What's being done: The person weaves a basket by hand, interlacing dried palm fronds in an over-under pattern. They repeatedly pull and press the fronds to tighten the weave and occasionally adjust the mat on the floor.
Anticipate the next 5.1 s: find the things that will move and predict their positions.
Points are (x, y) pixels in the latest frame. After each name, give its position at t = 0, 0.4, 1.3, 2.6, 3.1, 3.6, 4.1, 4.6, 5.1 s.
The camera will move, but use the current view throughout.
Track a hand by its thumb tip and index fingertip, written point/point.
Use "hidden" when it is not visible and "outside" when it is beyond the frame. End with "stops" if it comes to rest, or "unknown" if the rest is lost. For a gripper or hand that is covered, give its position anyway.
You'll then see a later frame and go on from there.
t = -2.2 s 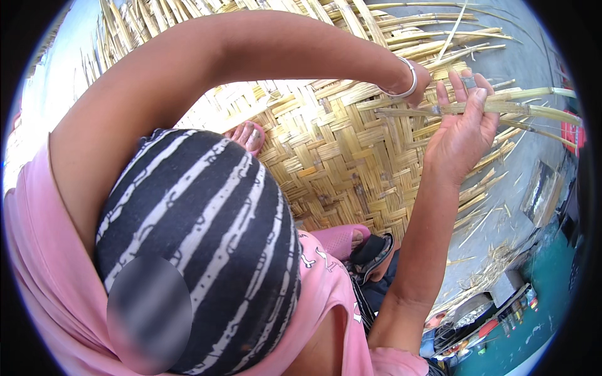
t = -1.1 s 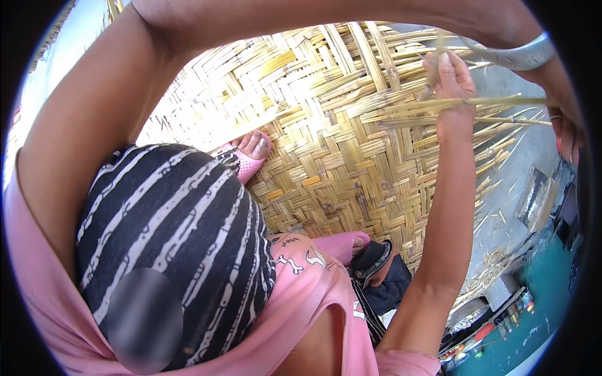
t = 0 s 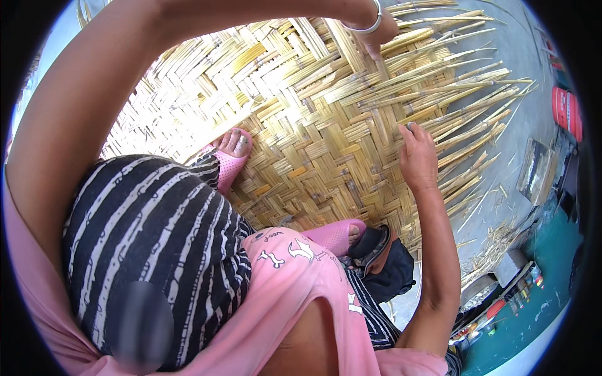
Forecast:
bunch of long dried fronds: hidden (359, 34) (327, 20) (331, 33) (351, 44) (191, 50) (188, 77) stops
thin split dried frond: hidden hidden hidden hidden hidden hidden outside outside (407, 12)
left hand: (372, 55)/(376, 39) (357, 42)/(364, 25) (302, 7)/outside (261, 101)/(260, 92) (250, 150)/(251, 143) (282, 69)/(261, 57) (325, 4)/(330, 11) (328, 29)/(325, 22) (333, 38)/(338, 30)
right hand: (407, 144)/(403, 126) (416, 130)/(413, 116) outside/(338, 20) (318, 15)/(313, 17) (298, 34)/(302, 28) (310, 39)/(313, 35) (328, 39)/(338, 42) (330, 41)/(334, 43) (335, 39)/(342, 41)

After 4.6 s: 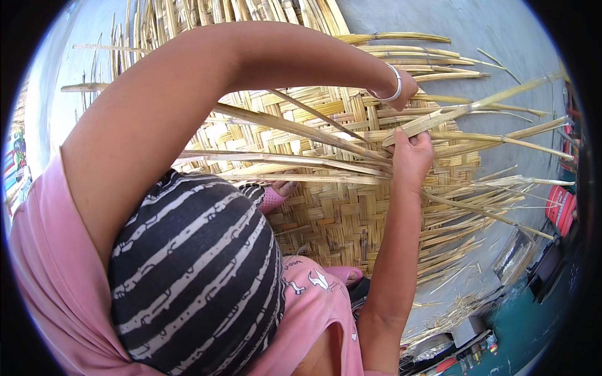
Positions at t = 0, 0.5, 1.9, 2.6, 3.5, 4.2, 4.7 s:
thin split dried frond: (475, 105) (468, 130) (386, 40) (380, 43) (372, 38) (378, 13) (434, 32)
left hand: (399, 109)/(397, 100) (399, 119)/(404, 111) (390, 80)/(397, 77) (395, 64)/(389, 57) (375, 28)/(374, 34) (366, 45)/(382, 46) (394, 72)/(397, 59)
right hand: (399, 128)/(401, 129) (404, 127)/(407, 129) (387, 122)/(391, 117) (390, 117)/(393, 114) (387, 88)/(398, 76) (370, 74)/(379, 77) (385, 78)/(387, 80)

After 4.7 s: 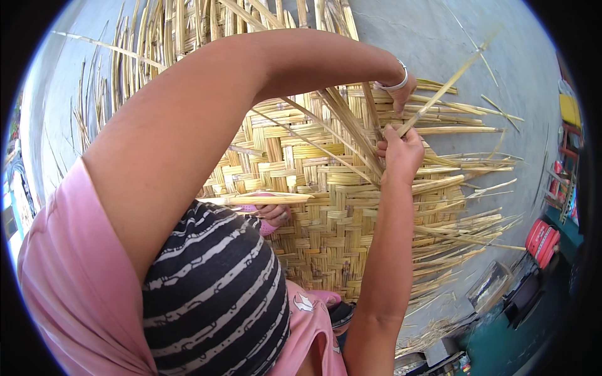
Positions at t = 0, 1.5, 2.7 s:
thin split dried frond: (444, 86) (478, 124) (436, 62)
left hand: (397, 117)/(402, 102) (418, 123)/(422, 117) (437, 72)/(426, 76)
right hand: (389, 126)/(389, 127) (403, 129)/(407, 131) (388, 125)/(395, 128)

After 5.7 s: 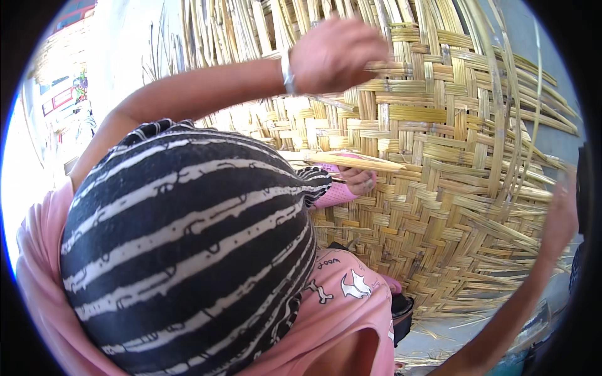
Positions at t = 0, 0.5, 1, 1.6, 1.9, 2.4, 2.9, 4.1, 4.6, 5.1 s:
bunch of long dried fronds: (503, 103) (503, 103) (503, 103) (504, 107) (505, 110) (412, 71) stops
flat dried frond: (376, 68) (359, 118) (430, 132) (574, 176) hidden (544, 121) (538, 117) (478, 39) (482, 42) (472, 36)
left hand: (377, 77)/(390, 59) (327, 111)/(325, 101) (425, 121)/(425, 112) (478, 76)/(518, 74) (490, 53)/(491, 50) (487, 111)/(470, 95) (517, 101)/(512, 89) (480, 16)/(485, 15) (480, 12)/(484, 12) (473, 3)/(476, 4)
right hand: (563, 184)/(568, 171) (405, 142)/(408, 123) (435, 144)/(438, 134) (513, 164)/(512, 166) (544, 130)/(542, 131) (476, 101)/(474, 106) (484, 106)/(480, 107) (484, 94)/(481, 100) stops

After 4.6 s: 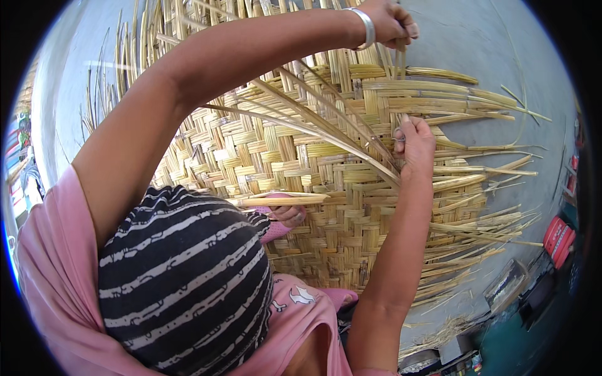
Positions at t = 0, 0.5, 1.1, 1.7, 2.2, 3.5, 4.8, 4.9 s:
bunch of long dried fronds: (320, 122) (320, 122) (320, 122) (320, 122) (420, 156) (364, 119) stops
flat dried frond: (400, 66) (387, 66) (381, 67) (386, 76) hidden hidden hidden hidden
narrow dried frond: hidden hidden hidden hidden hidden (484, 166) (402, 107) (402, 101)
left hand: (399, 36)/(404, 35) (390, 32)/(394, 32) (373, 43)/(380, 41) (390, 58)/(389, 50) (392, 148)/(418, 123) (422, 167)/(427, 154) (405, 82)/(406, 80) (401, 71)/(404, 69)
right hand: (404, 116)/(401, 122) (399, 120)/(395, 126) (391, 117)/(397, 120) (408, 126)/(411, 128) (439, 163)/(422, 164) (424, 179)/(420, 189) (406, 175)/(409, 171) (411, 167)/(416, 163)

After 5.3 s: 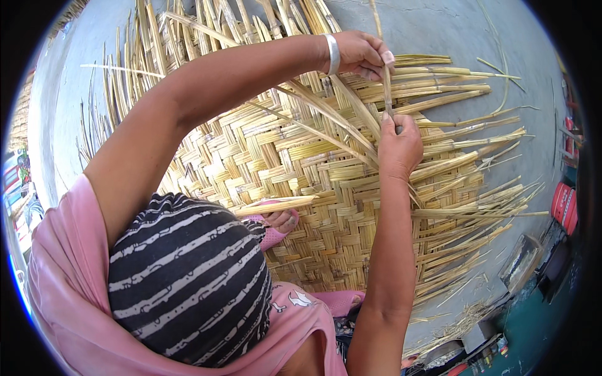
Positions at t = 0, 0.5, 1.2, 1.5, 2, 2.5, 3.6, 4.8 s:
bunch of long dried fronds: (329, 115) (329, 115) (329, 115) (329, 115) (329, 115) (329, 115) (329, 115) (378, 157)
narrow dried frond: (387, 75) (455, 92) (471, 109) (465, 110) (460, 107) (447, 56) hidden hidden
long dried frond: hidden hidden hidden hidden hidden hidden (388, 117) (416, 111)
left hand: (387, 62)/(392, 62) (413, 82)/(418, 71) (414, 110)/(411, 87) (410, 105)/(413, 90) (401, 95)/(408, 85) (409, 99)/(415, 97) (370, 82)/(364, 59) (359, 171)/(350, 158)
right hand: (387, 117)/(393, 124) (401, 125)/(408, 128) (401, 127)/(407, 133) (399, 124)/(408, 128) (398, 122)/(404, 127) (387, 120)/(395, 120) (423, 149)/(414, 149) (407, 171)/(413, 170)

